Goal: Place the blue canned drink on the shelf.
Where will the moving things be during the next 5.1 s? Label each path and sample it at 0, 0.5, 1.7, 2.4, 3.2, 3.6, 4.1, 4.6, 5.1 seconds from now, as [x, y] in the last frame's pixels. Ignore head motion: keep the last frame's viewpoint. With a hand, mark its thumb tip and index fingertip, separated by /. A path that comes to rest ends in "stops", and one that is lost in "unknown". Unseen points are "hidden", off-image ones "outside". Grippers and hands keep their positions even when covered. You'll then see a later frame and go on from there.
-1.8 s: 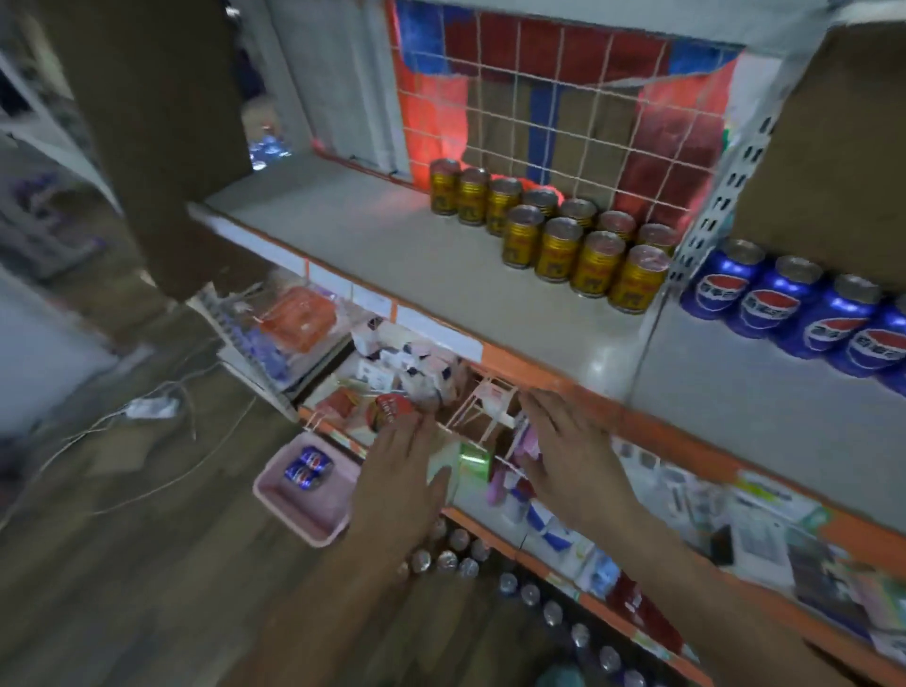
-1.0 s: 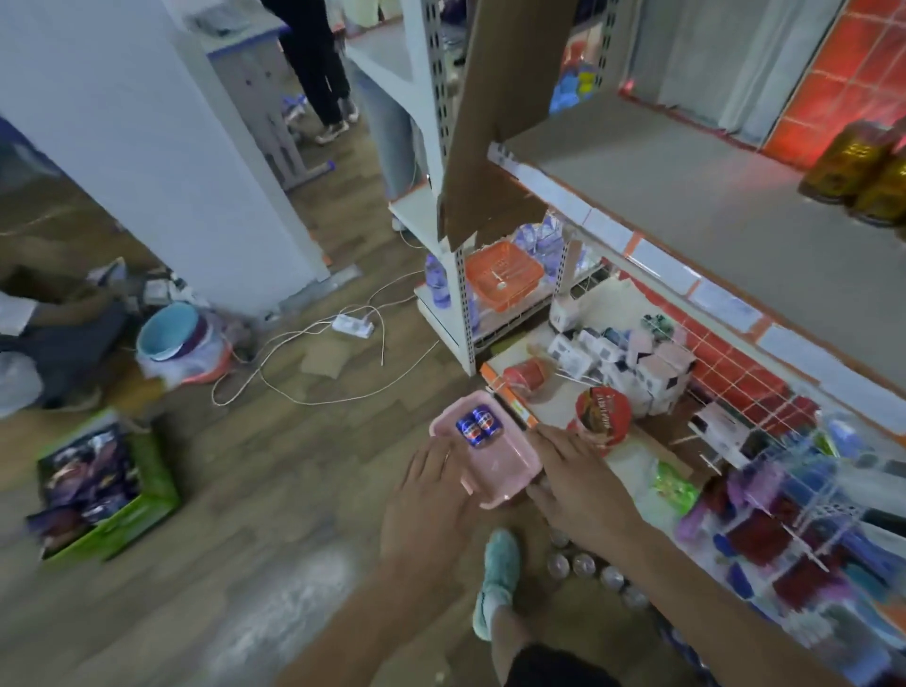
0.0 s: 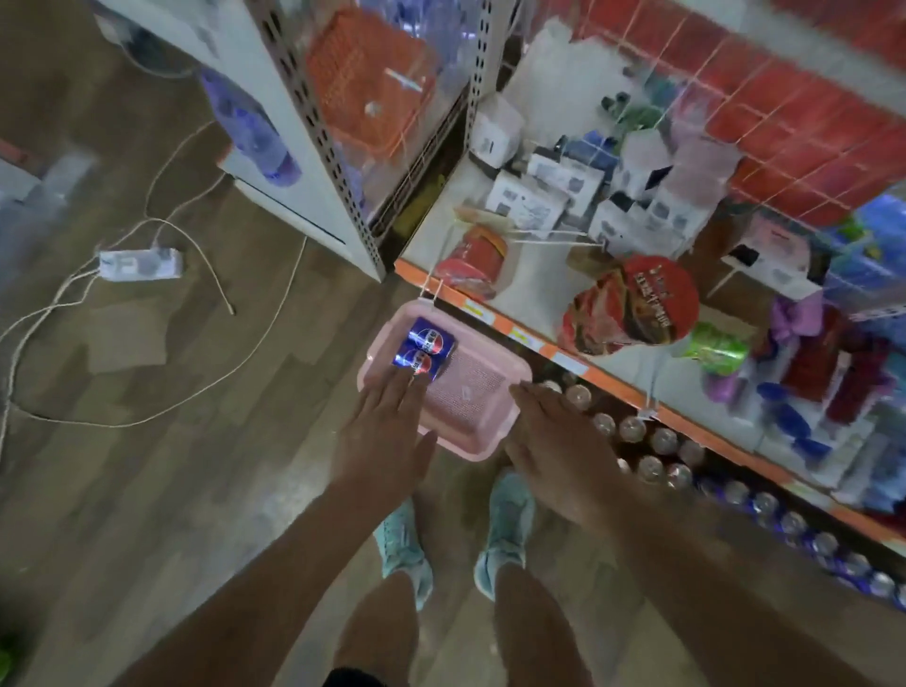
blue Pepsi can: [416, 363] [416, 363] [413, 363] [414, 363] [427, 400] [467, 417] outside hidden hidden
blue Pepsi can: [430, 340] [430, 340] [444, 362] [446, 362] [466, 405] [562, 432] outside hidden hidden
left hand: [430, 440]/[417, 378] [411, 398]/[410, 363] [421, 379]/[407, 355] [428, 369]/[410, 355] [445, 386]/[427, 381] [497, 401]/[472, 392] outside unknown
right hand: [509, 436]/[514, 382] [463, 407]/[465, 376] [446, 377]/[450, 348] [431, 367]/[445, 348] [449, 388]/[461, 382] [536, 392]/[552, 392] outside unknown

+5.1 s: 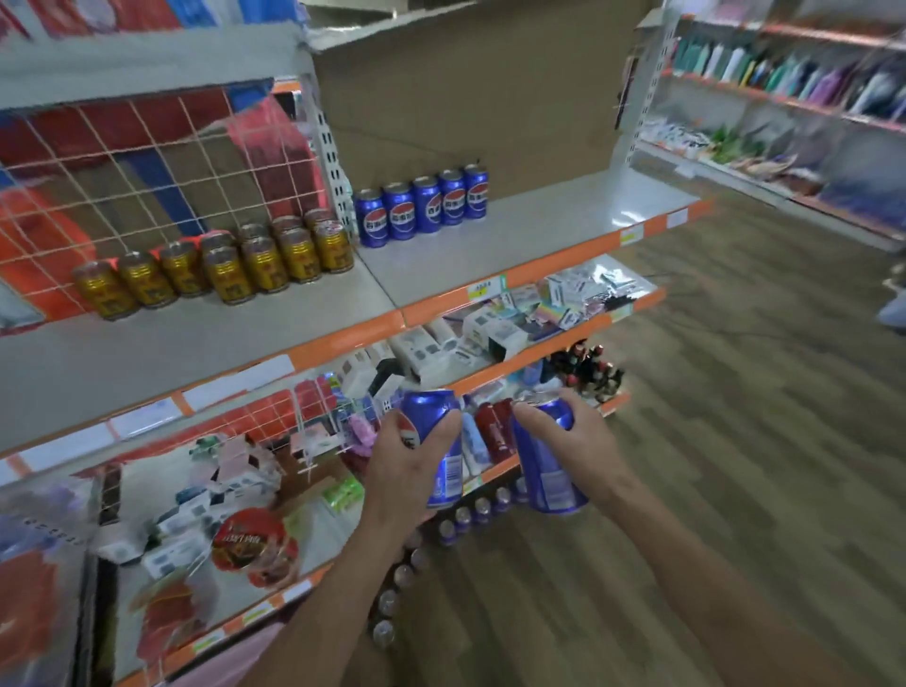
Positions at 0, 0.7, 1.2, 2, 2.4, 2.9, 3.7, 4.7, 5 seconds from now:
blue Pepsi can: [432, 446] [509, 328] [449, 285] [406, 246] [404, 257] [404, 262] [407, 259] [394, 241] [385, 234]
blue Pepsi can: [546, 453] [594, 333] [524, 265] [449, 234] [451, 240] [443, 244] [438, 248] [420, 234] [413, 227]
left hand: [459, 413]/[439, 413] [531, 299]/[511, 296] [465, 257]/[445, 263] [433, 238]/[398, 226] [423, 271]/[399, 234] [430, 270]/[395, 236] [426, 269]/[390, 231] [400, 252]/[383, 209] [391, 245]/[375, 205]
right hand: [517, 406]/[536, 415] [575, 298]/[582, 307] [502, 237]/[511, 242] [434, 230]/[438, 218] [455, 260]/[443, 213] [439, 268]/[442, 214] [455, 266]/[437, 222] [434, 249]/[420, 209] [425, 242]/[412, 203]

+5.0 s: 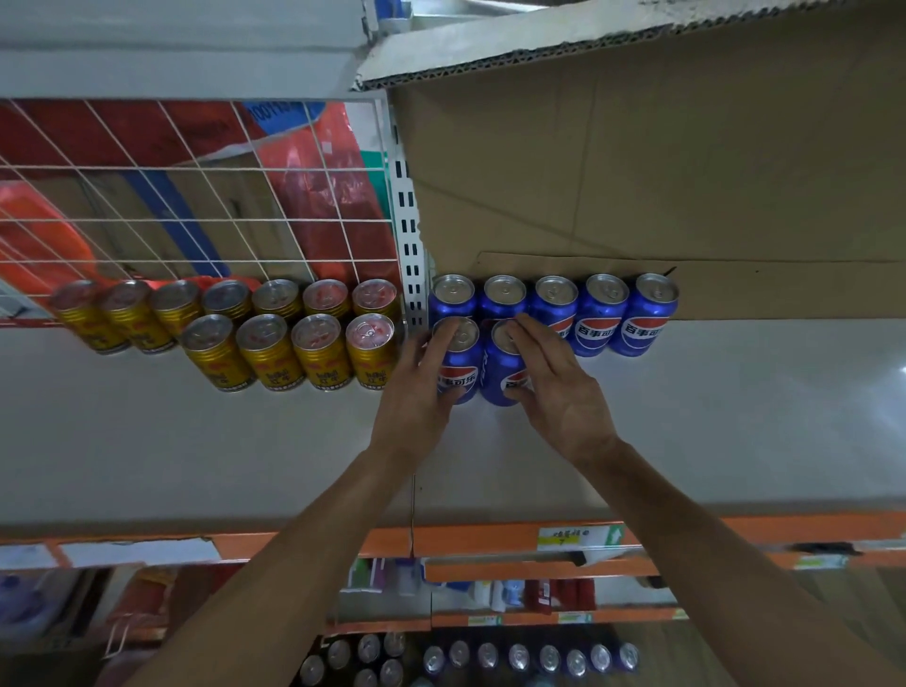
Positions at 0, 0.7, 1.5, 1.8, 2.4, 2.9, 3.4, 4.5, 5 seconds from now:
left hand: [456, 385]/[452, 320] [462, 380]/[451, 315] [457, 390]/[449, 314] [447, 415]/[425, 337] [410, 527]/[387, 468] outside/[284, 646] outside outside outside/[433, 644]
right hand: [516, 393]/[517, 328] [511, 385]/[516, 323] [506, 386]/[514, 324] [507, 405]/[529, 331] [457, 505]/[466, 431] [377, 655]/[364, 582] outside outside/[488, 684] [460, 682]/[464, 643]

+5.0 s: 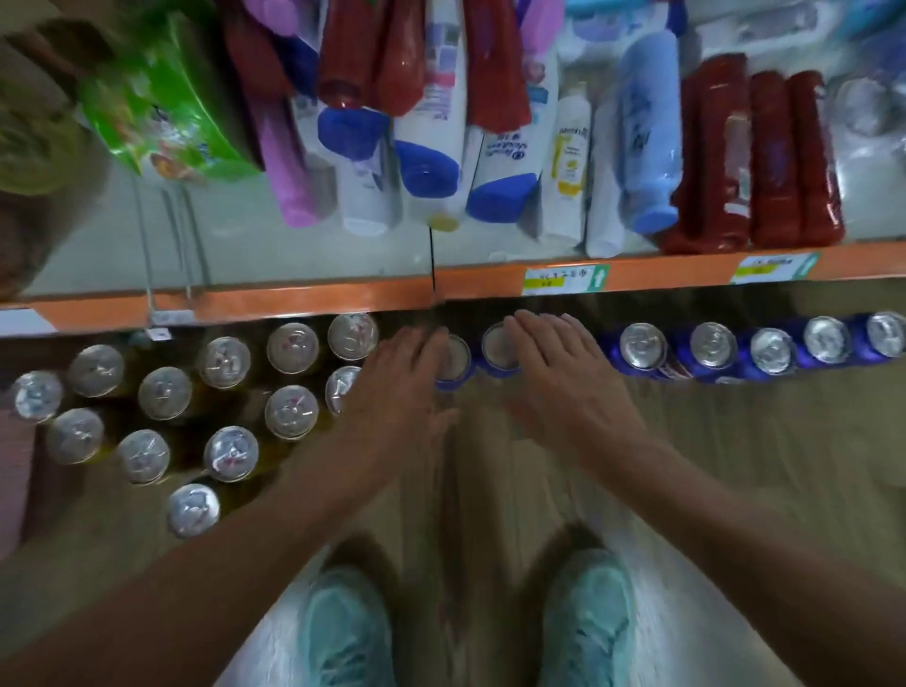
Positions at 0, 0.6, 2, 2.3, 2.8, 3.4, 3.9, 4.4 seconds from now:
blue Pepsi can: [452, 363] [444, 366] [454, 391] [499, 413] hidden hidden hidden hidden
blue Pepsi can: [497, 351] [492, 356] [532, 394] [669, 412] hidden hidden hidden hidden
left hand: [458, 413]/[442, 328] [470, 397]/[442, 321] [485, 359]/[467, 323] [569, 307]/[487, 289] unknown
right hand: [510, 396]/[516, 324] [489, 380]/[492, 311] [526, 347]/[515, 340] [645, 301]/[607, 323] unknown

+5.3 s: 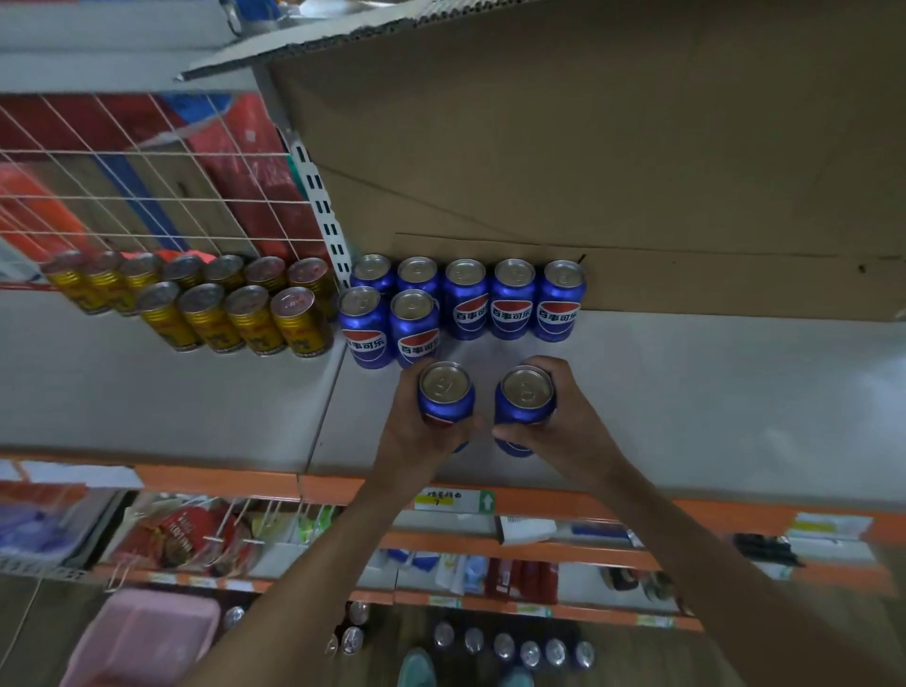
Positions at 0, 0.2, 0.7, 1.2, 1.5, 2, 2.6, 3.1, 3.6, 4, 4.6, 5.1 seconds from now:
blue Pepsi can: [446, 401] [443, 401] [453, 408] [470, 361] [471, 338] [469, 334] stops
blue Pepsi can: [524, 408] [523, 409] [518, 413] [515, 369] [511, 345] [511, 333] stops
left hand: [474, 429]/[446, 374] [469, 442]/[439, 370] [446, 442]/[456, 367] [459, 389]/[467, 324] [459, 363]/[464, 303] [458, 357]/[462, 299] [462, 361]/[456, 303] [468, 356]/[456, 311] [446, 378]/[444, 313] [493, 486]/[492, 422] outside/[481, 665] outside
right hand: [494, 435]/[519, 369] [497, 439]/[523, 365] [530, 453]/[528, 372] [523, 401]/[530, 336] [527, 372]/[523, 312] [524, 364]/[522, 301] [525, 371]/[520, 304] [523, 367]/[519, 303] [527, 401]/[537, 328] [565, 504]/[572, 431] outside/[579, 636] outside

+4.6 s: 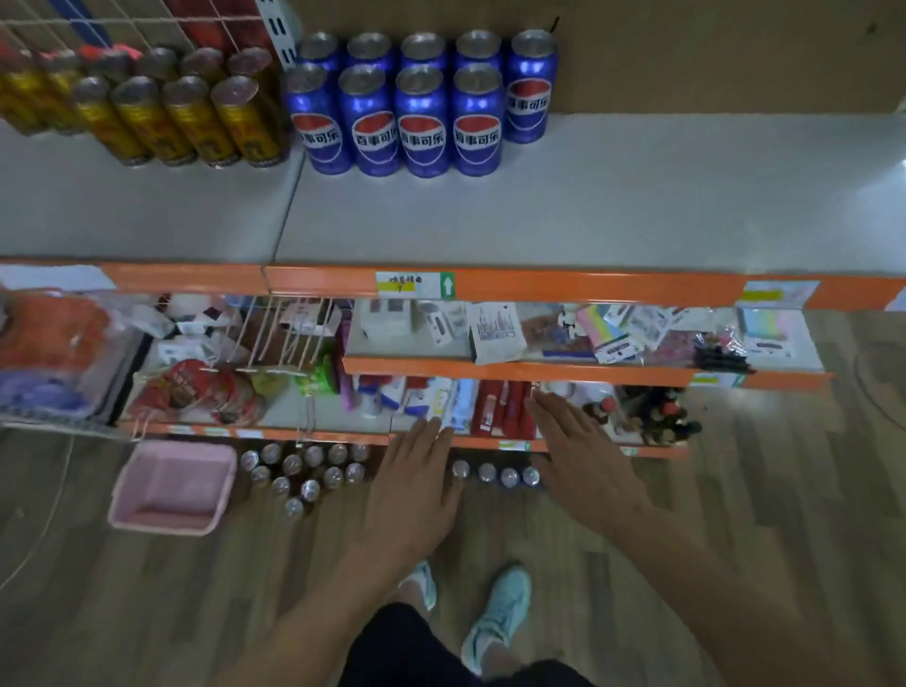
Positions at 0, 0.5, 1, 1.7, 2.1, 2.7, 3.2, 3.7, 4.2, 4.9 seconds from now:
blue Pepsi can: [434, 465] [434, 465] [434, 465] [441, 468] [437, 478] [437, 496] [440, 492] [433, 494] [452, 476] [512, 379]
blue Pepsi can: [460, 470] [460, 470] [460, 470] [456, 473] [457, 482] [459, 499] [471, 485] [486, 491] [526, 483] [616, 384]
left hand: [458, 477]/[445, 430] [447, 525]/[440, 482] [436, 509]/[430, 481] [440, 481]/[442, 456] [442, 491]/[436, 465] [446, 511]/[440, 479] [456, 503]/[444, 469] [467, 489]/[440, 446] [491, 458]/[463, 411] [564, 339]/[523, 294]
right hand: [535, 464]/[532, 404] [500, 526]/[493, 477] [479, 517]/[475, 488] [459, 487]/[456, 459] [460, 498]/[460, 469] [453, 510]/[462, 481] [465, 497]/[474, 463] [480, 467]/[487, 442] [518, 428]/[518, 406] [612, 307]/[595, 302]

